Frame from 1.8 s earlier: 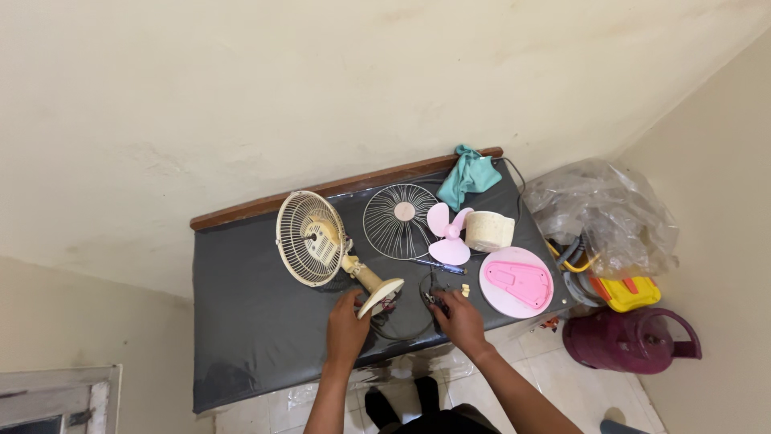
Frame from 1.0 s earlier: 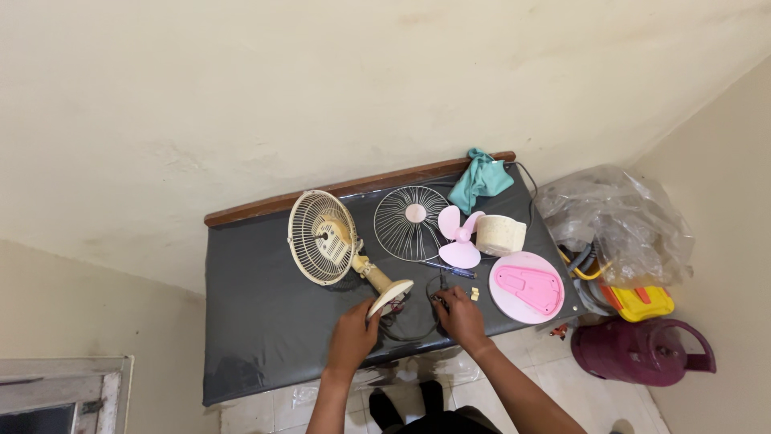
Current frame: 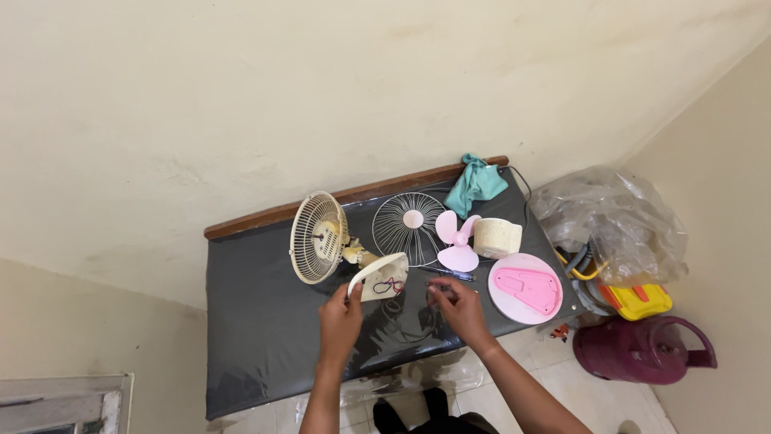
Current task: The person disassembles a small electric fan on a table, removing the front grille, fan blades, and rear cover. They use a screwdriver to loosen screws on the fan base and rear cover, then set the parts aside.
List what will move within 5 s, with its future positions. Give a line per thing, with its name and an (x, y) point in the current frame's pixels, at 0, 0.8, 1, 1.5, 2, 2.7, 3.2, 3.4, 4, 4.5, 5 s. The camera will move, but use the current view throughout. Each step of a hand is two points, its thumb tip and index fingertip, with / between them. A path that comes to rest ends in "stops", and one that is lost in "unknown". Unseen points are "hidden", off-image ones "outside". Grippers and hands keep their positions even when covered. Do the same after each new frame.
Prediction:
cream fan body with rear grille: (345, 247) (334, 252) (334, 254) (331, 256) (327, 257) (324, 259) (328, 257) (328, 255) (329, 255) (331, 253) (336, 250)
small fan switch: (434, 291) (366, 287) (359, 290) (352, 286) hidden hidden hidden hidden hidden hidden (352, 273)
left hand: (360, 284)/(360, 282) (339, 284)/(349, 278) (338, 286)/(346, 278) (338, 285)/(346, 278) (338, 287)/(346, 279) (345, 290)/(344, 279) (347, 281)/(343, 280) (347, 281)/(343, 279) (351, 285)/(345, 271) (353, 276)/(343, 267) (356, 278)/(329, 257)
right hand: (431, 291)/(430, 283) (373, 293)/(365, 280) (366, 302)/(357, 283) (355, 294)/(355, 281) (354, 289)/(349, 281) (356, 287)/(351, 279) (354, 287)/(351, 277) (355, 291)/(351, 277) (354, 288)/(350, 275) (352, 282)/(353, 271) (360, 282)/(358, 271)

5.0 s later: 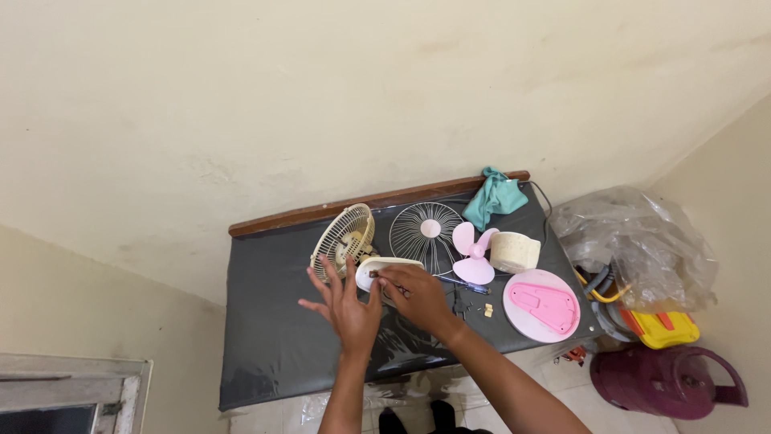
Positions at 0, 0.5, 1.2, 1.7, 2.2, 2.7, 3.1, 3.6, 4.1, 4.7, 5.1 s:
cream fan body with rear grille: (359, 252) (366, 253) (363, 254) (362, 256) (359, 255) (354, 256) (346, 258) stops
blue-handled screwdriver: (467, 286) (460, 282) (454, 267) (412, 282) (406, 282) (398, 280) (397, 281) (398, 280) (398, 279) (398, 280) (395, 275)
right hand: (382, 284)/(381, 274) (466, 293)/(466, 281) (463, 279)/(463, 267) (426, 294)/(419, 280) (421, 293)/(415, 279) (412, 299)/(405, 284) (405, 294)/(407, 284) (411, 295)/(412, 287) (402, 291)/(417, 291) (400, 294)/(410, 281) (406, 287)/(408, 278)

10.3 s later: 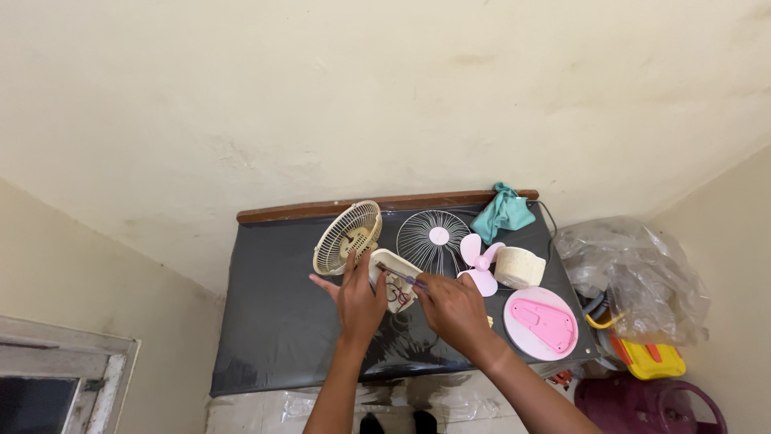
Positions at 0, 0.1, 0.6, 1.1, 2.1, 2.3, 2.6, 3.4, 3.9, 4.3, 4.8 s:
cream fan body with rear grille: (364, 248) (361, 250) (361, 265) (359, 275) (357, 282) (361, 282) (361, 282) (361, 282) (361, 282) (361, 282) (369, 273)
blue-handled screwdriver: (408, 278) (406, 284) (405, 314) (394, 333) (420, 324) (433, 319) (458, 309) (474, 295) (467, 299) (489, 304) (489, 304)
small fan switch: (381, 265) (377, 271) (368, 299) (354, 322) hidden hidden hidden hidden hidden hidden hidden
left hand: (384, 273)/(370, 251) (381, 278)/(366, 256) (369, 304)/(353, 288) (353, 327)/(333, 312) (386, 352)/(368, 308) (408, 343)/(395, 300) (430, 341)/(424, 296) (447, 349)/(452, 309) (437, 349)/(439, 312) (388, 357)/(374, 318) (389, 335)/(385, 322)
right hand: (414, 290)/(421, 280) (417, 297)/(417, 284) (426, 322)/(422, 307) (423, 336)/(419, 323) (438, 333)/(435, 318) (448, 328)/(447, 314) (470, 321)/(468, 306) (484, 307)/(480, 294) (473, 314)/(473, 302) (488, 325)/(490, 310) (502, 340)/(519, 321)

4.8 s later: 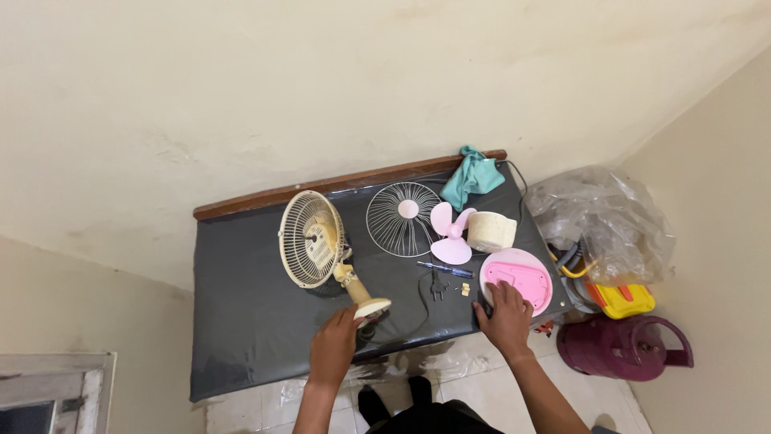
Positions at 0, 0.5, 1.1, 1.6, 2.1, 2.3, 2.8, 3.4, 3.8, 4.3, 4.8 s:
cream fan body with rear grille: (333, 260) (339, 251) (337, 246) (334, 243) (334, 242) (331, 242) (321, 240) (318, 238) (322, 240) (308, 237) (302, 233)
round pink fan base plate: (517, 281) (519, 282) (530, 278) (511, 286) (453, 292) (428, 293) (394, 262) (387, 271) (397, 273) (365, 271) (359, 270)
small fan switch: hidden hidden (361, 282) (357, 277) (353, 271) (350, 269) (348, 266) (346, 261) (344, 258) hidden hidden
left hand: (360, 319)/(355, 306) (367, 293)/(364, 280) (352, 285)/(353, 269) (348, 284)/(358, 268) (343, 279)/(354, 260) (339, 276)/(348, 258) (335, 268)/(343, 253) (335, 262)/(342, 245) (333, 261)/(340, 246) (330, 267)/(337, 251) (343, 273)/(325, 243)
right hand: (476, 306)/(491, 284) (491, 301)/(493, 283) (508, 287)/(508, 269) (540, 261)/(536, 255) (475, 253)/(469, 266) (438, 258)/(437, 256) (409, 291)/(397, 273) (408, 295)/(388, 283) (405, 248)/(402, 242) (361, 246)/(358, 237) (358, 247)/(357, 234)

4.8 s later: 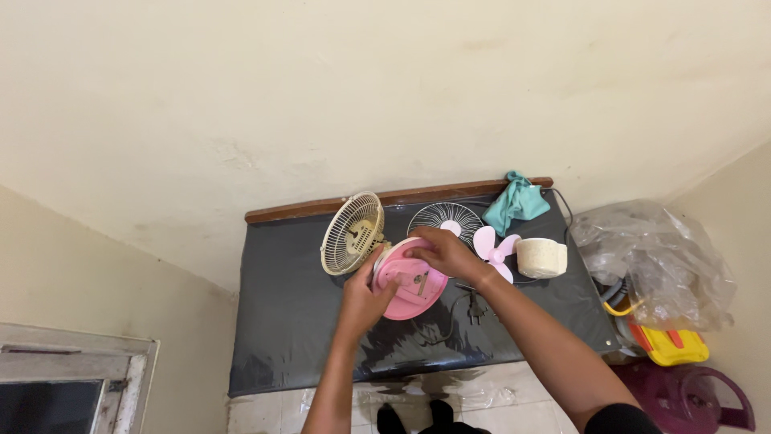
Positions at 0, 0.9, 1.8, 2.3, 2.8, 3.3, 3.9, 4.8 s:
cream fan body with rear grille: (359, 236) (360, 233) (357, 211) (368, 203) (368, 202) (370, 203) (369, 204) (357, 219)
round pink fan base plate: (411, 278) (404, 277) (373, 262) (370, 257) (362, 256) (364, 258) (371, 258) (378, 268)
left hand: (395, 279)/(380, 248) (384, 269)/(377, 258) (344, 254)/(344, 245) (340, 249)/(341, 243) (331, 250)/(333, 242) (335, 250)/(335, 239) (361, 261)/(347, 240) (367, 270)/(354, 250)
right hand: (410, 256)/(410, 244) (410, 243)/(411, 233) (396, 301)/(405, 254) (420, 273)/(414, 268) (416, 258)/(407, 261) (413, 265)/(414, 268) (413, 269)/(407, 262) (407, 281)/(402, 267)

